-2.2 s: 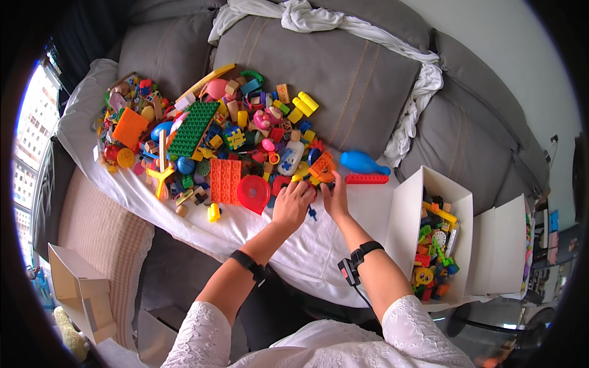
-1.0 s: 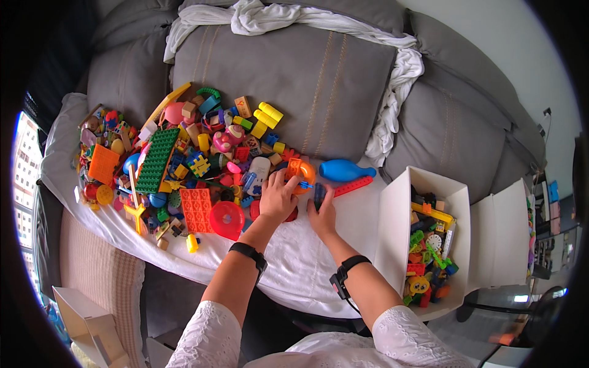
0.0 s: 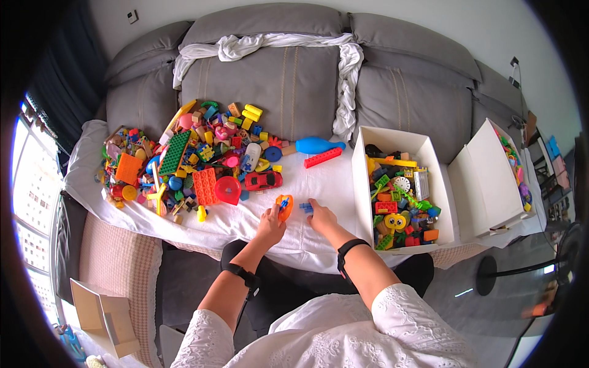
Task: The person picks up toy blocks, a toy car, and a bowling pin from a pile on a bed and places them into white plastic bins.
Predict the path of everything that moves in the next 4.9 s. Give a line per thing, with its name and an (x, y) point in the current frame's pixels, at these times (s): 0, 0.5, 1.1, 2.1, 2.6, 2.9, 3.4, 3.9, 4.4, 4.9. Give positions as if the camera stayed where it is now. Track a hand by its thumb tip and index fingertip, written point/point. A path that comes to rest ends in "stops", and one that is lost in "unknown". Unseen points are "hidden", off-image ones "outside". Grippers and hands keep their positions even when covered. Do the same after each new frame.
blue bowling pin: (318, 145) (318, 145) (318, 145) (320, 143) (306, 168) (356, 175) (431, 196) stops
long red brick: (323, 157) (323, 157) (323, 157) (327, 166) (321, 184) (374, 176) (430, 230) stops
orange plastic toy piece: (284, 207) (330, 171) (390, 152) stops
red toy car: (263, 180) (263, 180) (263, 180) (263, 180) (263, 180) (263, 180) (263, 180) (268, 182) (305, 171) (309, 167)
yellow disc toy: (262, 166) (262, 166) (262, 166) (262, 166) (262, 166) (262, 166) (262, 166) (262, 166) (276, 157) (286, 168)
small translucent blue piece: (306, 208) (347, 182) hidden hidden hidden hidden hidden hidden hidden hidden
left hand: (285, 222)/(280, 207) (326, 193)/(320, 175) (358, 186)/(354, 163) (316, 167)/(303, 153) (307, 187)/(301, 181) (345, 187)/(339, 177) (379, 209)/(385, 190) (268, 201)/(257, 180) (283, 183)/(283, 158) (278, 190)/(278, 178)
right hand: (312, 215)/(316, 202) (341, 191)/(350, 178) (363, 198)/(373, 179) (318, 172)/(324, 175) (313, 197)/(315, 191) (361, 191)/(370, 179) (394, 206)/(409, 188) (280, 199)/(280, 175) (309, 190)/(323, 177) (286, 194)/(284, 179)

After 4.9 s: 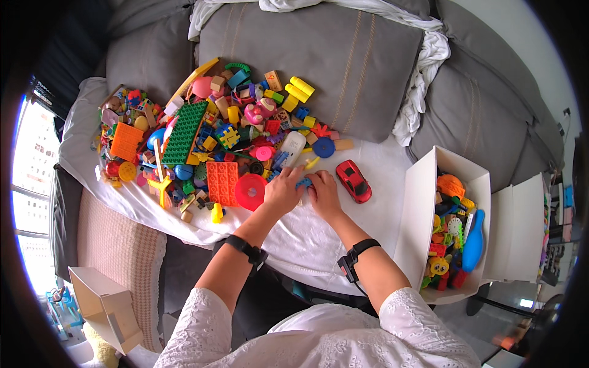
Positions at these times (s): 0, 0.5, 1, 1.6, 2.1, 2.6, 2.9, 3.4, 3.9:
yellow disc toy: (312, 163) (312, 163) (323, 186) (371, 216) (456, 240) stops
dark blue disc: (323, 147) (323, 147) (323, 147) (323, 147) (323, 147) (323, 147) (315, 147) (303, 164) (317, 215)
red gear-shaped toy: (321, 131) (321, 131) (321, 131) (321, 131) (321, 131) (321, 131) (321, 131) (325, 176) (327, 215)
light blue studded brick: (303, 183) (295, 196) hidden hidden (445, 234) stops
left hand: (300, 187)/(301, 172) (300, 203)/(302, 187) (294, 193)/(298, 185) (339, 190)/(336, 198) (391, 217)/(397, 203) (298, 205)/(288, 176) (308, 192)/(302, 165) (309, 190)/(299, 164) (314, 217)/(318, 196)
right hand: (308, 190)/(308, 173) (320, 185)/(325, 166) (319, 193)/(325, 181) (359, 215)/(364, 213) (422, 234)/(425, 228) (306, 191)/(313, 167) (314, 152)/(324, 130) (306, 175)/(306, 149) (324, 216)/(330, 201)

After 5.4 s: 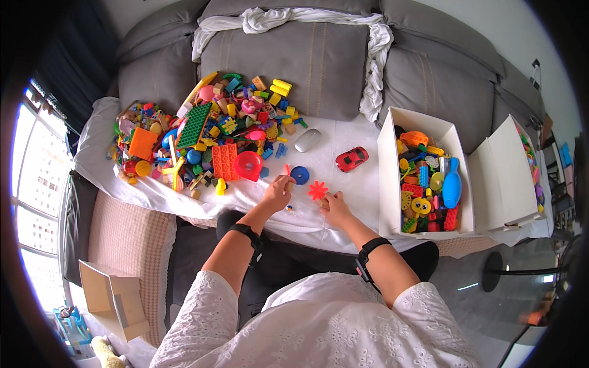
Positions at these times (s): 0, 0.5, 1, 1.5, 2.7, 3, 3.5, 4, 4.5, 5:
dark blue disc: (299, 175) (299, 175) (299, 175) (299, 175) (299, 175) (299, 175) (292, 156) (293, 152) (299, 146) (302, 168)
red gear-shaped toy: (318, 190) (318, 190) (318, 190) (318, 190) (318, 190) (318, 190) (310, 163) (305, 143) (306, 139) (318, 176)
flat wooden block: (325, 203) (323, 204) (326, 189) (329, 185) hidden hidden hidden hidden hidden hidden
left hand: (290, 191)/(294, 181) (292, 202)/(296, 196) (284, 175)/(283, 164) (297, 183)/(293, 175) (392, 180)/(400, 170) (326, 187)/(328, 168) (296, 170)/(288, 147) (297, 170)/(297, 150) (302, 163)/(305, 142) (299, 179)/(302, 166)
right hand: (320, 210)/(324, 196) (319, 211)/(322, 195) (320, 193)/(329, 188) (322, 189)/(332, 185) (415, 184)/(421, 176) (335, 183)/(337, 167) (303, 161)/(296, 151) (309, 151)/(305, 146) (309, 145)/(306, 136) (321, 179)/(319, 172)

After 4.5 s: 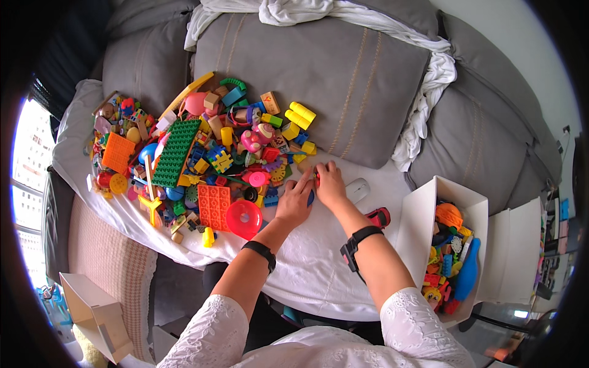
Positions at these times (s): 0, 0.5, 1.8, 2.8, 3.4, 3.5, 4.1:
dark blue disc: (308, 197) (307, 220) hidden hidden hidden hidden hidden
red gear-shaped toy: (317, 181) (324, 228) (446, 284) stops
small blue block: hidden hidden hidden (307, 215) (341, 180) (340, 178) (327, 176)
left hand: (306, 203)/(313, 181) (299, 219)/(305, 205) (283, 229)/(275, 202) (287, 220)/(292, 203) (303, 183)/(312, 157) (304, 183)/(312, 161) (306, 186)/(300, 178)
right hand: (316, 181)/(314, 169) (324, 224)/(324, 216) (297, 229)/(300, 205) (304, 217)/(305, 204) (331, 176)/(338, 168) (331, 175)/(339, 166) (319, 172)/(322, 161)

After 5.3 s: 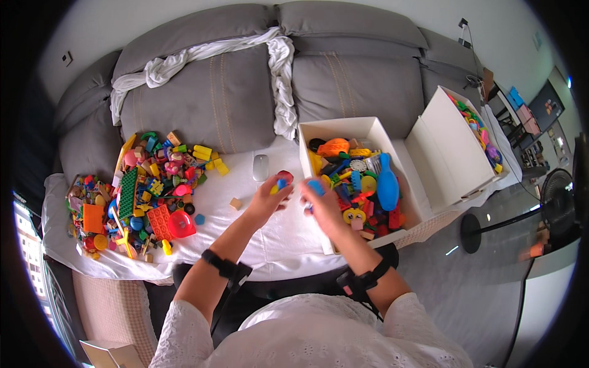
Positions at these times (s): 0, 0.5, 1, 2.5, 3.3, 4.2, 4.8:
yellow block: (222, 168) (222, 168) (222, 168) (226, 190) stops
left hand: (291, 189)/(290, 182) (301, 188)/(295, 170) (253, 216)/(250, 201) (235, 202)/(234, 182) (237, 205)/(233, 192) (230, 217)/(232, 217) (344, 204)/(344, 200)
right hand: (305, 185)/(305, 187) (333, 181)/(337, 167) (250, 193)/(254, 180) (247, 199)/(246, 190) (251, 200)/(252, 196) (258, 211)/(258, 205) (365, 185)/(355, 185)

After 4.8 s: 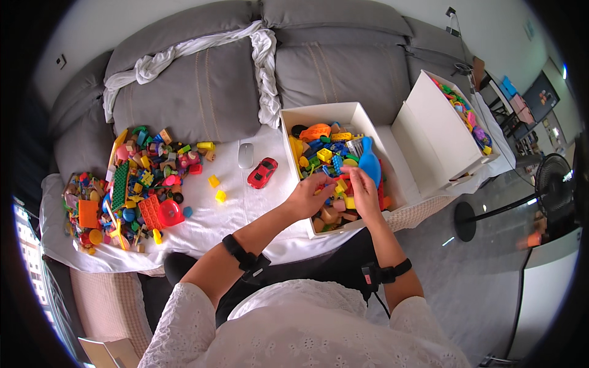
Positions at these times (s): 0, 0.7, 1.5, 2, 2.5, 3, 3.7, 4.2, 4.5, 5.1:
small red brick: (195, 169) (195, 169) (212, 175) (222, 178) (226, 183) (230, 206) (229, 210) (229, 210) (229, 210) (218, 211)
yellow block: (214, 181) (214, 181) (228, 163) (227, 162) (229, 162) (232, 185) (279, 184) hidden hidden hidden
yellow block: (221, 196) (221, 196) hidden hidden hidden hidden (289, 193) hidden hidden hidden
blue pentagon piece: (188, 212) (188, 212) (188, 212) (188, 212) (188, 212) (188, 212) (188, 212) (188, 212) (188, 212) (201, 204)
left hand: (330, 190)/(330, 187) (224, 210)/(217, 190) (236, 176)/(232, 160) (229, 186)/(223, 171) (236, 191)/(232, 176) (239, 210)/(234, 193) (268, 188)/(269, 182) (298, 197)/(300, 183) (239, 227)/(228, 209) (206, 213)/(196, 199)
right hand: (349, 171)/(340, 171) (236, 209)/(228, 183) (240, 178)/(243, 171) (239, 177)/(241, 170) (242, 178)/(244, 168) (244, 195)/(241, 185) (272, 189)/(274, 177) (322, 192)/(321, 179) (241, 223)/(236, 200) (219, 214)/(217, 202)

